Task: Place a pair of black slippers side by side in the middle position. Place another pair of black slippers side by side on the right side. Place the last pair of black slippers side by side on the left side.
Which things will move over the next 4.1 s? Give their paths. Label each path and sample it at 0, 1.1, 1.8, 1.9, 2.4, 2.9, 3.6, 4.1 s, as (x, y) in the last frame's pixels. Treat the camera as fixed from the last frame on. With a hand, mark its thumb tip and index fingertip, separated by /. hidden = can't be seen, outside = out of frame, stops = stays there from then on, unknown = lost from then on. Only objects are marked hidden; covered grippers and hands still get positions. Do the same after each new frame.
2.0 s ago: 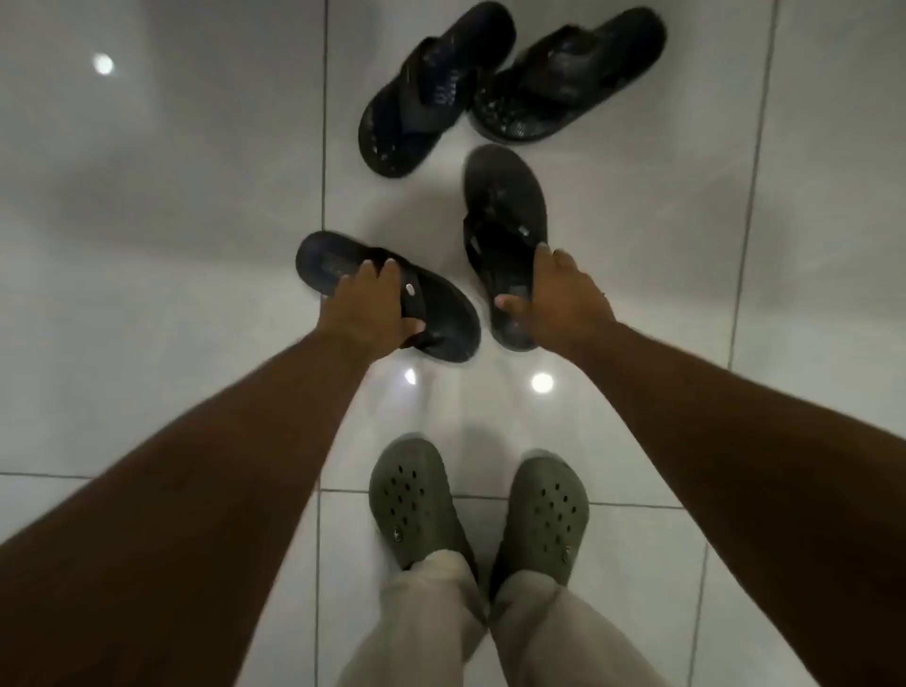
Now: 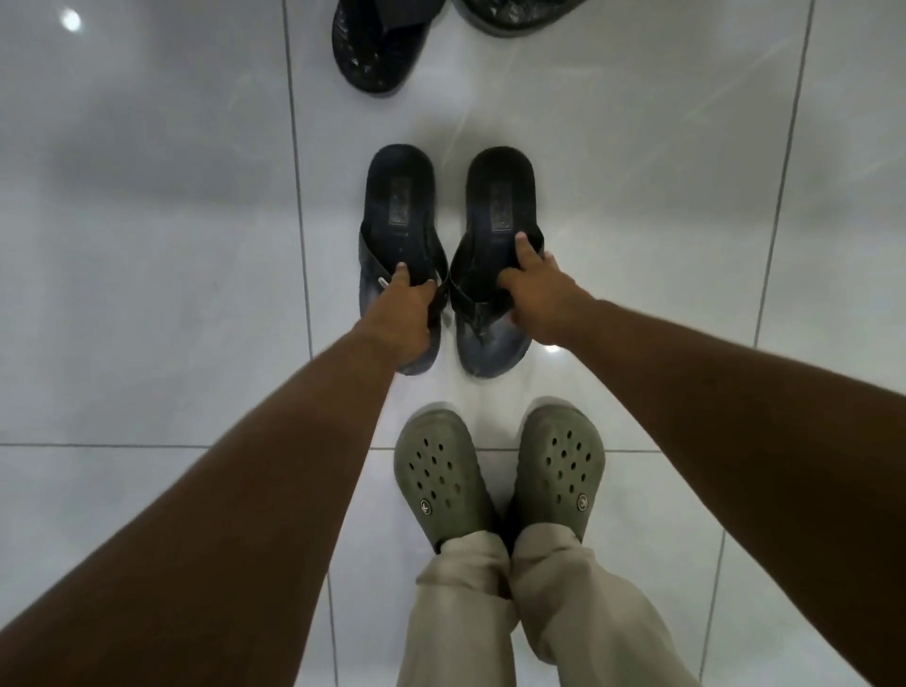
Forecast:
black flip-flop with rectangular heel label: (401, 258) (407, 251) (407, 251) (407, 251) (407, 251) (359, 253) (376, 220) (234, 244)
black flip-flop with rectangular heel label: (495, 262) (488, 280) (507, 328) (510, 335) (524, 372) (475, 329) (475, 231) (327, 229)
black flip-flop with white-patterned footbed: (385, 25) outside (641, 200) stops
black flip-flop with white-patterned footbed: (517, 11) (620, 17) (703, 210) (704, 210) (722, 210) stops
left hand: (426, 325)/(431, 277) (440, 13)/outside (652, 255)/(643, 238) (649, 252)/(644, 229) (511, 313)/(502, 262) (375, 300)/(374, 292) (398, 262)/(393, 255) (260, 278)/(258, 268)
right hand: (511, 305)/(501, 270) (615, 75)/(629, 18) (707, 271)/(701, 236) (707, 269)/(702, 234) (581, 356)/(599, 339) (490, 334)/(493, 297) (464, 295)/(473, 265) (331, 284)/(331, 255)

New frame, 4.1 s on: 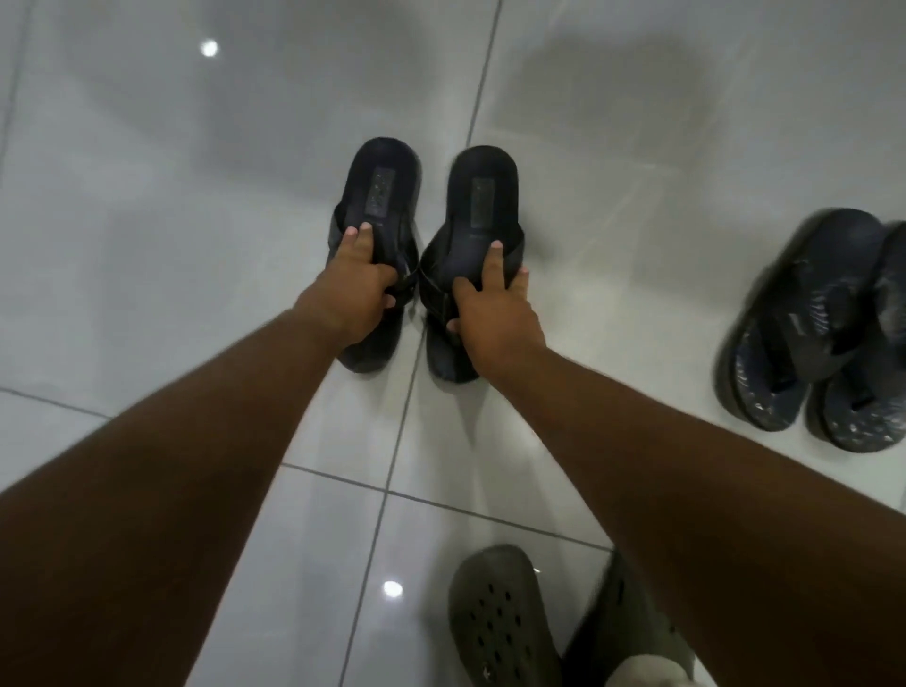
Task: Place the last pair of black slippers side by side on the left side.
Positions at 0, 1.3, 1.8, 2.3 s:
black flip-flop with rectangular heel label: (471, 262) (535, 274) hidden hidden
black flip-flop with white-patterned footbed: (803, 316) (794, 319) outside outside
black flip-flop with white-patterned footbed: (875, 347) (871, 335) outside outside
left hand: (387, 294)/(383, 284) (793, 369)/(808, 336) outside outside
right hand: (461, 317)/(464, 288) (867, 381)/(867, 343) outside outside

